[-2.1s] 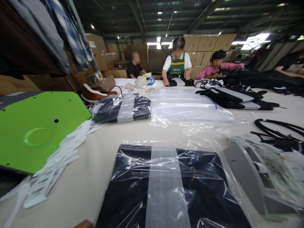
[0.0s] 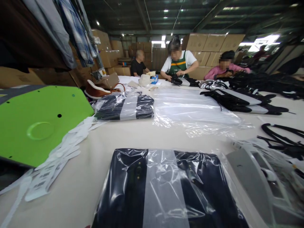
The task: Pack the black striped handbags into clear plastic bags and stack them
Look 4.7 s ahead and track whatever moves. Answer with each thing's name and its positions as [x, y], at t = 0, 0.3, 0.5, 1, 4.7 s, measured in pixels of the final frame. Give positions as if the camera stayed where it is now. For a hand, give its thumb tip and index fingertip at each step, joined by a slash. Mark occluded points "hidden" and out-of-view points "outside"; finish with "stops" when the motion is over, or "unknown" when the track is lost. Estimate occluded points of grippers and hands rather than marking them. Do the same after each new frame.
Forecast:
black handbag with pale stripe: hidden [170, 192] [170, 155] [166, 159] [174, 178]
clear plastic bag: hidden [172, 188] [172, 152] [170, 150] [160, 179]

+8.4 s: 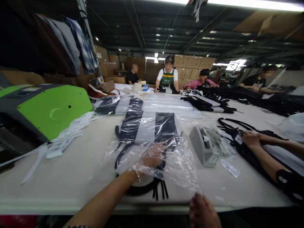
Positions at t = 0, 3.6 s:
black handbag with pale stripe: [146, 132] [136, 135]
clear plastic bag: [147, 151] [138, 152]
left hand: [163, 156]/[163, 151] [116, 184]/[123, 174]
right hand: [194, 194]/[192, 202] [128, 166]/[130, 172]

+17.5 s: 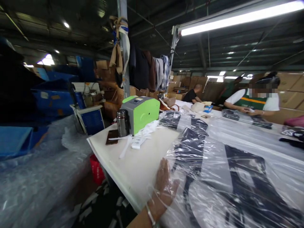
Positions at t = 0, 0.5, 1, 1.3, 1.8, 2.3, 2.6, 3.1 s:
white barcode label sheet: [138, 141] [138, 141] [138, 141] [138, 141] [141, 143] [149, 145] [176, 176] [187, 187]

